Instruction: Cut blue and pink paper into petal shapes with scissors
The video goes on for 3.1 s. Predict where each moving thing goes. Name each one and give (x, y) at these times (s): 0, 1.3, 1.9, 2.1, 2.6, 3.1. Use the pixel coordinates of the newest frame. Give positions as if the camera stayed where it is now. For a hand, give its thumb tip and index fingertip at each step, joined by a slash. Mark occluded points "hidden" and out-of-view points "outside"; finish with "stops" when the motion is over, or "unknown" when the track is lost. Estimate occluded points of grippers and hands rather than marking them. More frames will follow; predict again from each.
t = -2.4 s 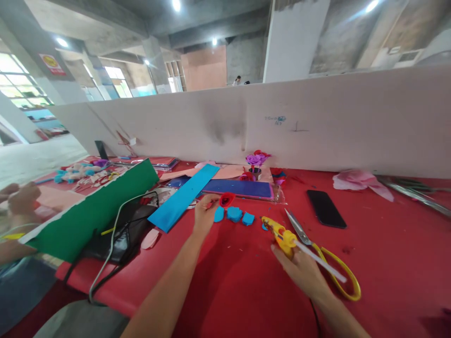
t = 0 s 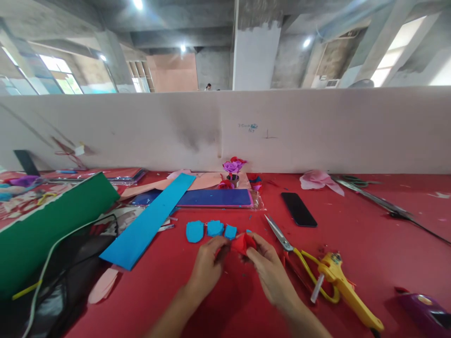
red paper flower: (242, 244) (233, 249) (234, 247) (232, 246) (234, 253) (234, 257)
left hand: (226, 249)/(235, 250) (225, 240)/(228, 251) (225, 242)/(227, 242) (228, 248)/(228, 244) (232, 261)/(234, 249) (234, 254)/(234, 255)
right hand: (244, 247)/(239, 241) (240, 243)/(237, 250) (244, 245)/(237, 248) (239, 250)/(238, 247) (242, 259)/(240, 250) (242, 257)/(240, 252)

